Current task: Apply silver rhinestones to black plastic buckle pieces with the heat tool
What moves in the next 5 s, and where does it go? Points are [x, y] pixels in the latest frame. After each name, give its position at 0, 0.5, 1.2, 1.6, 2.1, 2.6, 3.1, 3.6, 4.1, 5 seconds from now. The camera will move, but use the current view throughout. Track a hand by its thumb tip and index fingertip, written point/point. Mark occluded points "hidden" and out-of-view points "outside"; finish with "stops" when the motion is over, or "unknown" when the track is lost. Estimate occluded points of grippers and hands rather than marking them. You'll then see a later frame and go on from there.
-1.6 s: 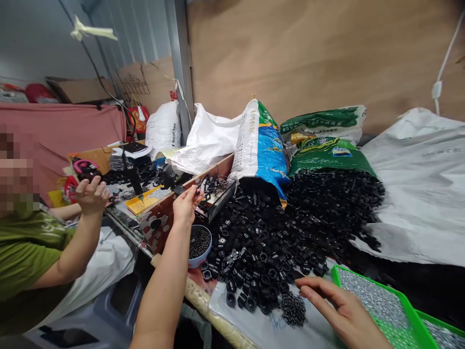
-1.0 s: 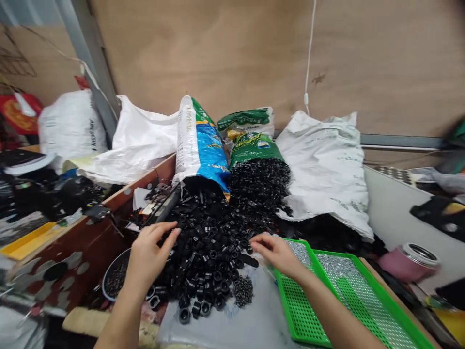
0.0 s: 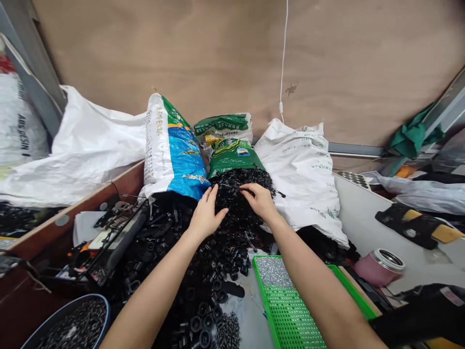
left hand: [225, 210]/[222, 187] [229, 174]/[231, 170] [240, 183]/[234, 187] [237, 199]/[233, 196] [235, 199]/[229, 197] [232, 205]/[221, 199] [233, 221]/[224, 214] [233, 238]/[233, 229] [231, 249]/[228, 242] [240, 257]/[227, 243]
right hand: [245, 190]/[240, 188] [251, 172]/[248, 174] [243, 184]/[243, 187] [244, 190]/[242, 189] [243, 191]/[243, 188] [242, 200]/[242, 200] [241, 219]/[241, 201] [242, 236]/[243, 222] [257, 230]/[251, 234] [248, 249]/[250, 248]

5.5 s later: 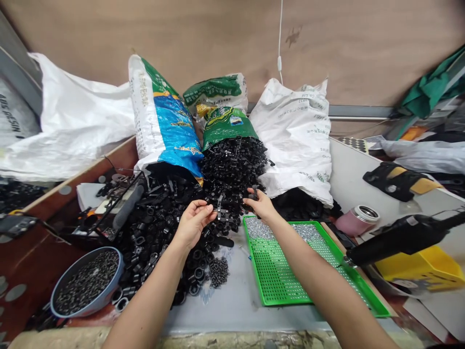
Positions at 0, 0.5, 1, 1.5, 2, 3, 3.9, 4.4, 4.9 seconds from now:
black plastic lever piece: hidden [225, 216] [219, 223] [217, 246] [206, 257] [217, 261] [221, 266] [222, 273] [256, 256]
left hand: [214, 207]/[205, 204] [217, 212]/[213, 206] [216, 220]/[213, 216] [218, 248]/[219, 227] [208, 260]/[207, 245] [217, 262]/[213, 247] [223, 272]/[219, 253] [219, 272]/[218, 257] [206, 240]/[211, 237]
right hand: [242, 196]/[244, 191] [229, 225]/[229, 217] [227, 210]/[226, 199] [226, 253]/[228, 251] [234, 274]/[234, 278] [229, 271]/[221, 274] [228, 258]/[223, 257] [225, 266]/[223, 262] [252, 256]/[250, 256]

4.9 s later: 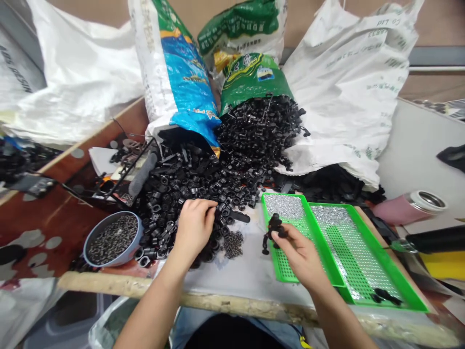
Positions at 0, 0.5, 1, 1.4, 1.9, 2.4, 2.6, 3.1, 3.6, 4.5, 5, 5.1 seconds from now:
black plastic lever piece: [272, 232] [279, 233] [266, 219] [247, 251] [265, 237] [264, 238] [259, 244] [256, 244] [254, 251] [242, 238] [257, 263] [254, 260]
black plastic buckle housing: hidden hidden [238, 217] [230, 236] [245, 252] [247, 253] [246, 239] [246, 238] [250, 245] [237, 234] [251, 250] [251, 248]
black plastic buckle cover: hidden hidden hidden hidden hidden hidden hidden hidden hidden [295, 186] [256, 248] [253, 246]
left hand: [219, 212]/[223, 208] [213, 181]/[214, 178] [230, 218]/[232, 219] [230, 227]/[226, 215] [242, 237]/[246, 227] [247, 243]/[249, 225] [247, 238]/[244, 218] [246, 235]/[241, 214] [256, 249]/[254, 224] [245, 233]/[242, 226] [252, 237]/[257, 235] [253, 240]/[255, 231]
right hand: [269, 232]/[265, 231] [277, 232]/[272, 234] [267, 217]/[257, 207] [247, 244]/[236, 230] [256, 231]/[255, 222] [254, 231]/[255, 223] [251, 238]/[255, 230] [249, 236]/[251, 231] [253, 245]/[260, 244] [308, 187]/[301, 187] [253, 237]/[250, 240] [254, 235]/[245, 229]

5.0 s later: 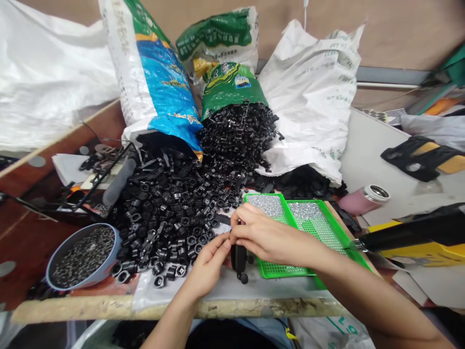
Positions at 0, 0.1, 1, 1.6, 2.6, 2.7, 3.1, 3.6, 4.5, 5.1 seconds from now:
black electric screwdriver: [421, 233] [421, 233] [421, 233] [421, 233] [341, 234] [340, 233] [328, 245] [295, 244] [338, 230] [309, 249]
black plastic lever piece: [242, 267] [239, 264] [241, 276] [253, 282] hidden hidden hidden hidden hidden hidden
black plastic buckle housing: [236, 254] [236, 252] [241, 267] [252, 272] [253, 260] [253, 261] [253, 262] [249, 265] [252, 255] [251, 257]
black plastic buckle cover: [240, 252] [238, 250] [242, 264] [253, 269] hidden hidden hidden hidden hidden hidden
left hand: [236, 241]/[242, 239] [238, 244]/[240, 235] [235, 266]/[239, 255] [247, 270]/[250, 252] [262, 267]/[255, 249] [261, 267]/[254, 250] [261, 269]/[257, 252] [258, 270]/[258, 259] [255, 257]/[252, 245] [258, 258]/[255, 245]
right hand: [237, 241]/[234, 244] [238, 239]/[229, 234] [259, 249]/[244, 247] [281, 249]/[273, 239] [297, 226]/[305, 225] [297, 226]/[305, 225] [277, 239]/[286, 229] [251, 242]/[260, 247] [297, 222]/[306, 222] [262, 246]/[268, 245]

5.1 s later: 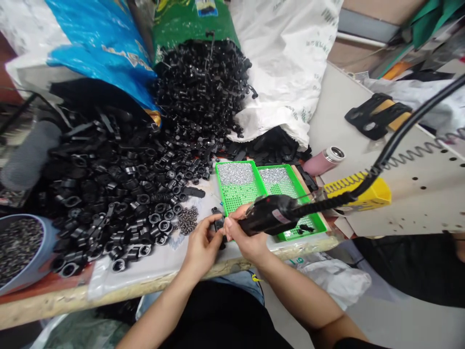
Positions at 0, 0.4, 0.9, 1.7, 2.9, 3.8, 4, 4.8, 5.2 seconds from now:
black electric screwdriver: [270, 215] [291, 211] [296, 188] [263, 197] [410, 218] stops
black plastic buckle housing: [219, 229] [219, 227] [220, 229] [219, 229] hidden hidden hidden [93, 346] outside
left hand: [225, 229]/[222, 217] [224, 232]/[219, 211] [225, 231]/[220, 217] [225, 232]/[222, 222] [136, 291]/[144, 289] unknown
right hand: [225, 219]/[232, 217] [239, 214]/[245, 205] [258, 188]/[266, 188] [224, 201]/[232, 204] [202, 170]/[200, 171] [132, 337]/[123, 343] [133, 331]/[121, 340] [122, 337]/outside [199, 212]/[199, 211]

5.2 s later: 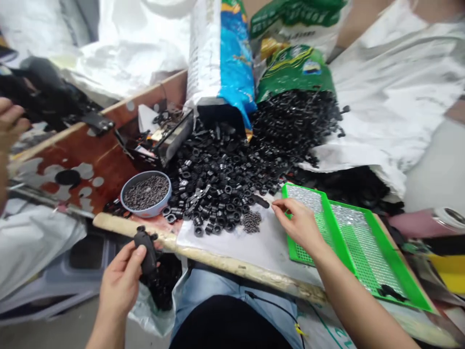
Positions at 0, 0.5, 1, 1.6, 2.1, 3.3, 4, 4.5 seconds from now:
black plastic buckle housing: [146, 252] [241, 208] [269, 200] [287, 209] [286, 227] [286, 233] [284, 235] [276, 246]
black plastic ring clamp: hidden [255, 195] [278, 203] [295, 215] [287, 227] [287, 232] hidden hidden
left hand: [145, 245]/[145, 239] [246, 215]/[237, 193] [274, 215]/[263, 188] [287, 222]/[298, 210] [295, 233]/[285, 224] [296, 238]/[286, 229] [298, 241]/[290, 239] [269, 249]/[276, 250]
right hand: [273, 207]/[271, 207] [254, 201]/[253, 201] [277, 212]/[278, 199] [287, 219]/[292, 220] [431, 212]/[464, 207] [439, 228]/[435, 232] unknown

